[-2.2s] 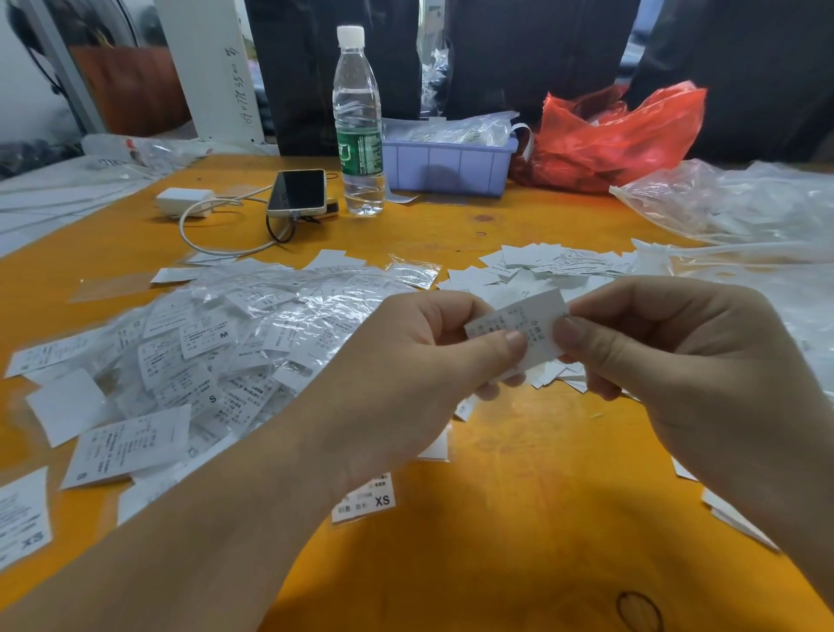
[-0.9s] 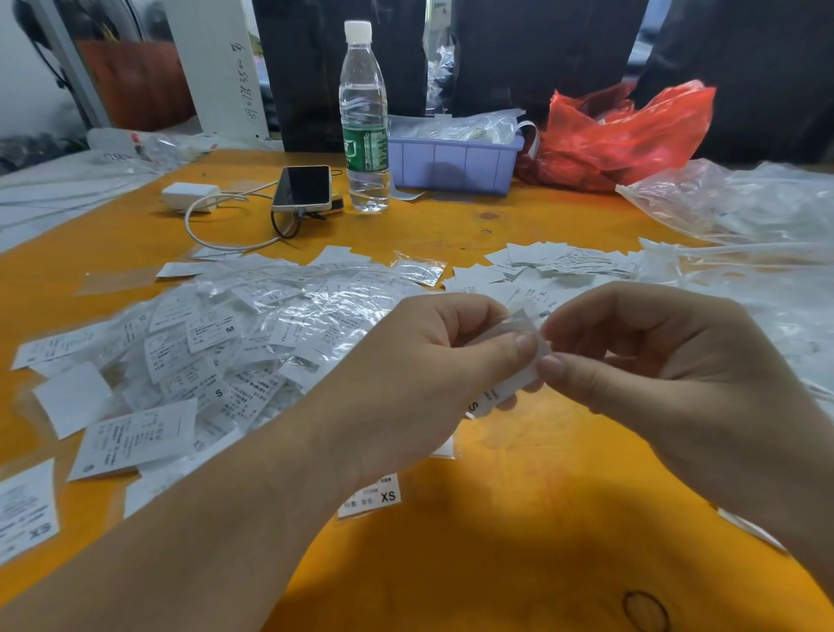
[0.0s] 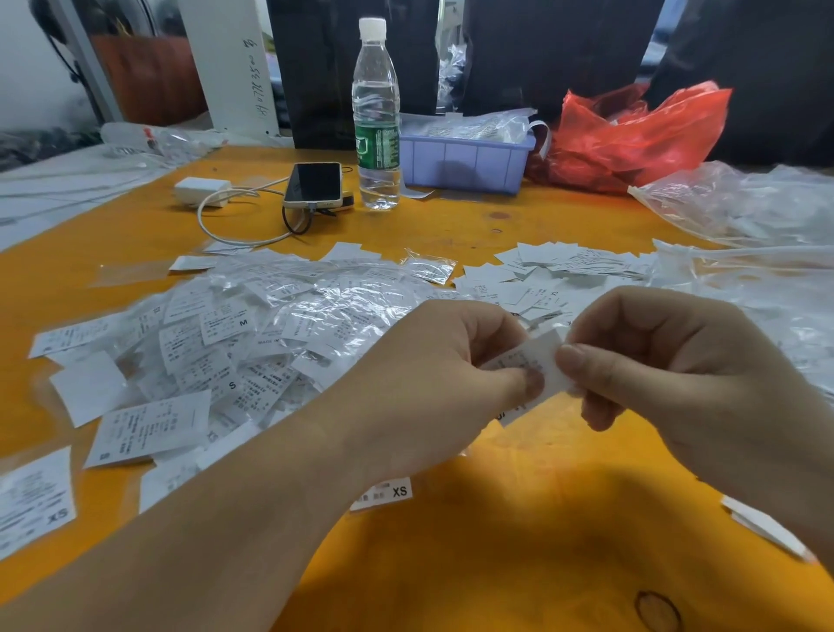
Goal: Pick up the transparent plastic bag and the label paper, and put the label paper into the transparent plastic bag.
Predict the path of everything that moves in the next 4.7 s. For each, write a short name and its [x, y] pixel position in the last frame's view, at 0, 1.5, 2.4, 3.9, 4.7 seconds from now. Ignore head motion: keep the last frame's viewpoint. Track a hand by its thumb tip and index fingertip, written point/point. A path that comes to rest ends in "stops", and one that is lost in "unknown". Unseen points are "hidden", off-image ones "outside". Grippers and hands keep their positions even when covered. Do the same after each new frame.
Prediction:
white S size label: [528, 374] [529, 364] [470, 432] [441, 480] [441, 480]
small transparent plastic bag: [532, 371] [535, 360] [470, 424] [445, 478] [445, 478]
white L size label: hidden hidden hidden [559, 351] [558, 407]
left hand: [548, 371]/[545, 378] [532, 327]/[531, 361] [478, 364]/[489, 371] [486, 353]/[510, 354] [609, 397]/[578, 374]
right hand: [560, 358]/[561, 364] [576, 397]/[584, 385] [531, 396]/[528, 367] [586, 330]/[563, 310] [555, 380]/[549, 388]

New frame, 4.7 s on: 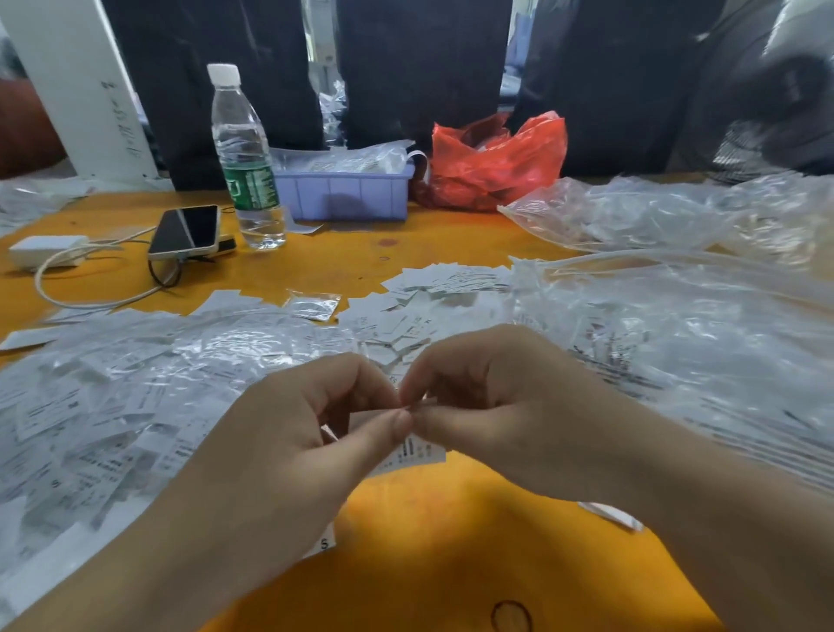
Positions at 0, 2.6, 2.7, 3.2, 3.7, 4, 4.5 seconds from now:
white L size label: [397, 440] [452, 494] [450, 498] [442, 479] [371, 395] [362, 390] [374, 406]
small transparent plastic bag: hidden hidden hidden [511, 378] [419, 372] [409, 372] [401, 373]
left hand: [421, 428]/[416, 403] [479, 481]/[487, 479] [473, 477]/[478, 476] [465, 458]/[467, 459] [375, 368]/[394, 351] [362, 358]/[381, 373] [396, 381]/[403, 392]
right hand: [401, 411]/[396, 421] [645, 411]/[608, 378] [651, 409]/[609, 363] [506, 354]/[505, 267] [410, 387]/[412, 323] [404, 395]/[416, 334] [419, 370]/[428, 329]

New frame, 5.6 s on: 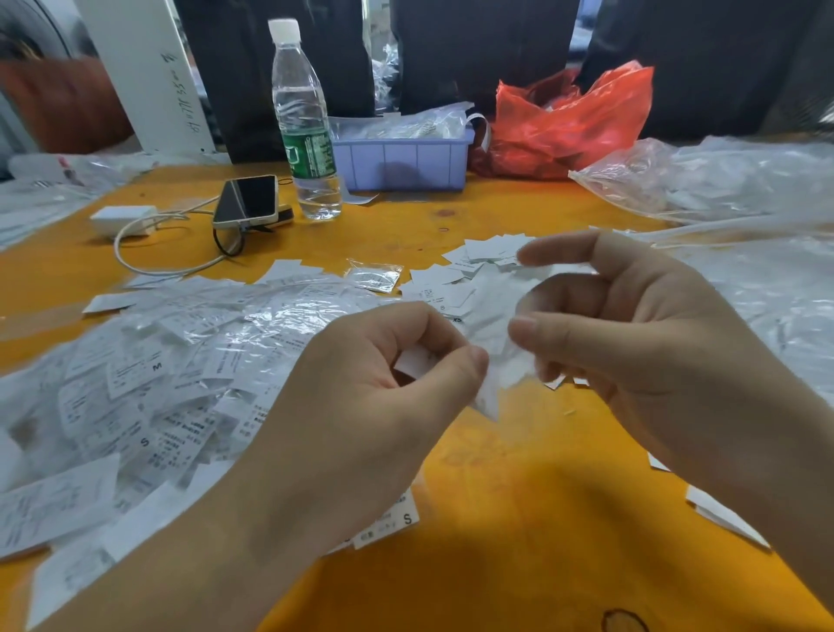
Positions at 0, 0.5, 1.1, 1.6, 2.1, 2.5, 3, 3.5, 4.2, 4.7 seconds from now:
white L size label: [456, 378] [470, 377] [387, 321] [401, 292] [406, 294] [402, 292] [412, 297] [430, 315] [446, 340] [471, 317]
small transparent plastic bag: [502, 332] [509, 368] [539, 344] [519, 397] [526, 383] [518, 382] [516, 372] [511, 342] [494, 355] [492, 328]
left hand: [493, 353]/[486, 369] [510, 350]/[504, 369] [447, 310]/[448, 309] [425, 287]/[414, 235] [427, 296]/[420, 244] [424, 292]/[421, 241] [439, 299]/[428, 242] [459, 315]/[459, 275] [462, 332]/[485, 304] [424, 281]/[428, 274]
right hand: [516, 339]/[507, 256] [495, 365]/[501, 288] [501, 340]/[534, 373] [491, 380]/[475, 389] [495, 354]/[491, 376] [492, 369]/[494, 391] [494, 364]/[499, 384] [503, 345]/[495, 366] [504, 343]/[498, 369] [507, 324]/[506, 360]

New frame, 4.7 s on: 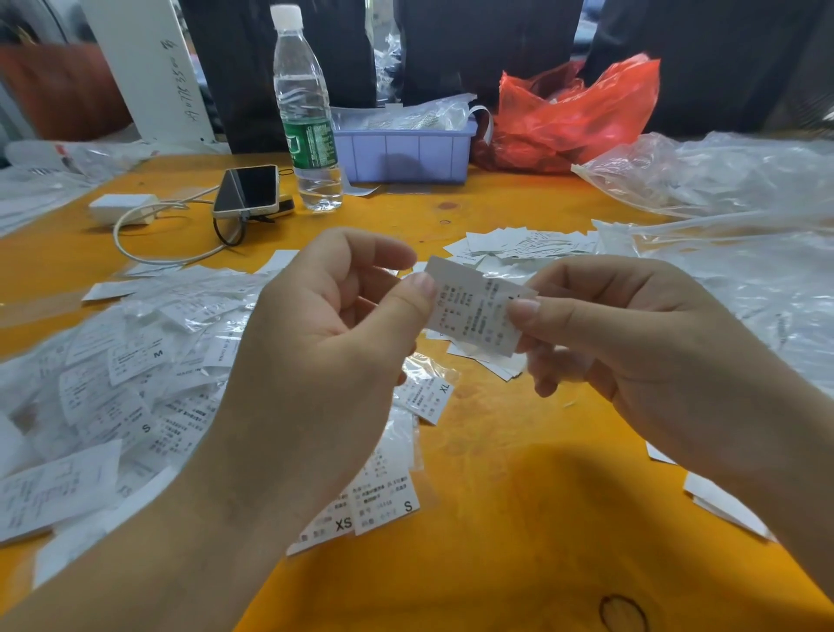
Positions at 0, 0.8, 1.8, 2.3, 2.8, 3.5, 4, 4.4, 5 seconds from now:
white L size label: [474, 306] [505, 331] [531, 367] [510, 364] [426, 447] [445, 444] [424, 466] [420, 475] [421, 483]
small transparent plastic bag: [495, 317] [505, 328] [528, 364] [510, 361] [433, 445] [447, 440] [424, 462] [423, 472] [426, 474]
left hand: [429, 269]/[432, 262] [470, 307]/[484, 296] [503, 333]/[510, 324] [462, 323]/[463, 302] [409, 357]/[436, 367] [396, 405]/[426, 311] [400, 393]/[428, 318] [381, 371]/[437, 335] [365, 317]/[417, 321]
right hand: [510, 313]/[509, 349] [515, 318]/[512, 351] [502, 328]/[485, 353] [500, 337]/[485, 367] [465, 416]/[443, 416] [436, 436]/[428, 367] [409, 458]/[402, 404] [416, 448]/[405, 382] [535, 354]/[518, 324]

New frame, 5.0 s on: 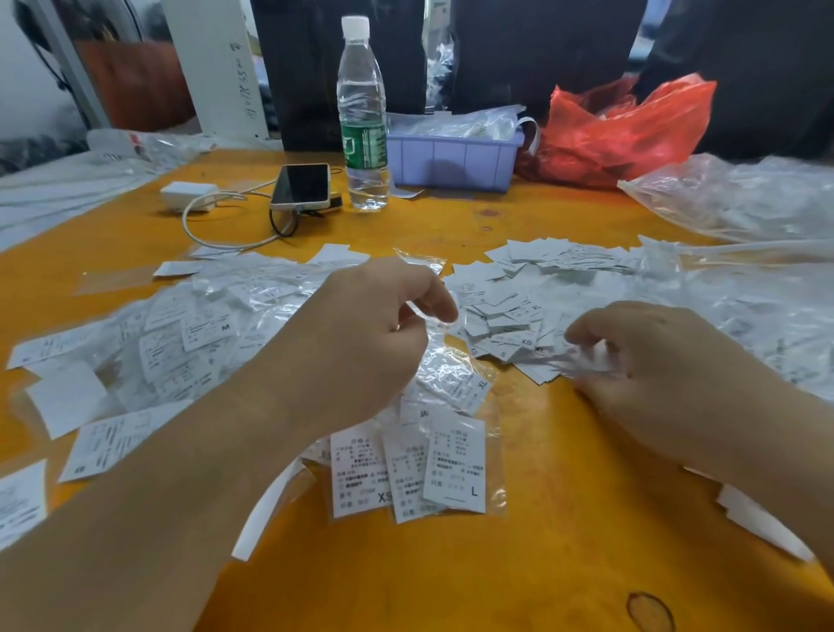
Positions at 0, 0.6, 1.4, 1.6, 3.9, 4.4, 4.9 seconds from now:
white L size label: hidden hidden [567, 356] [560, 362] hidden [570, 433] [569, 438]
left hand: [416, 310]/[466, 317] [460, 341]/[495, 353] [467, 346]/[499, 359] [462, 339]/[499, 355] unknown
right hand: [573, 361]/[558, 331] [584, 345]/[562, 344] [530, 365]/[529, 317] [529, 364]/[529, 331] unknown

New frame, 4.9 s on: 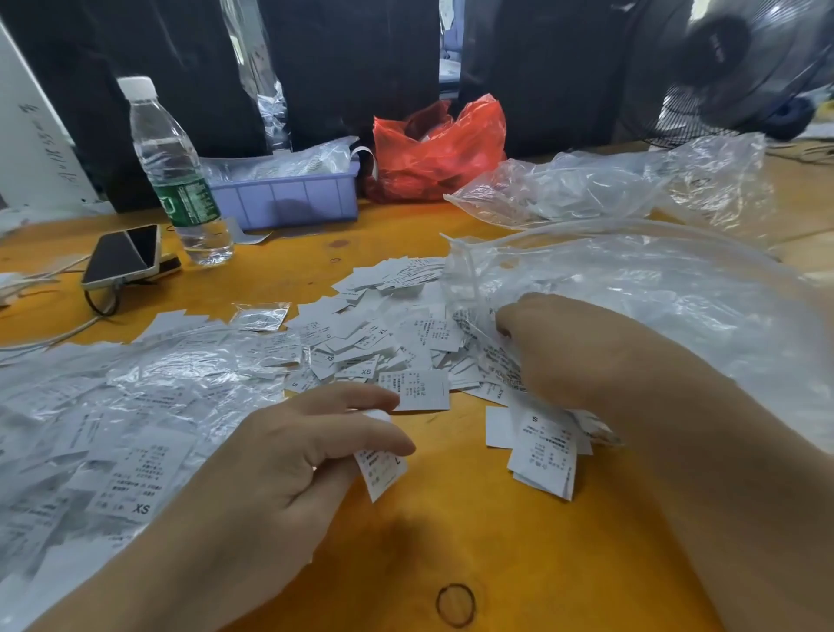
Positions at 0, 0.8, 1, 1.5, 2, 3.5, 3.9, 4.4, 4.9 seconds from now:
white L size label: [378, 460] [361, 448] [346, 446] [280, 408] [288, 415] [277, 418] [259, 399] [303, 399] [217, 341]
small transparent plastic bag: hidden [457, 290] [378, 353] [333, 388] [324, 391] [302, 401] [293, 365] [309, 351] [326, 405]
left hand: [349, 445]/[417, 444] [330, 435]/[404, 434] [316, 436]/[392, 433] [284, 408]/[329, 401] [314, 381]/[315, 395] [324, 402]/[333, 389] [275, 360]/[295, 359] [312, 362]/[318, 371] [228, 325]/[221, 284]
right hand: [529, 349]/[501, 342] [462, 303]/[434, 241] [420, 332]/[390, 258] [359, 379]/[351, 319] [317, 370]/[303, 374] [293, 379]/[358, 413] [309, 376]/[341, 360] [326, 342]/[317, 361] [318, 371]/[331, 422]

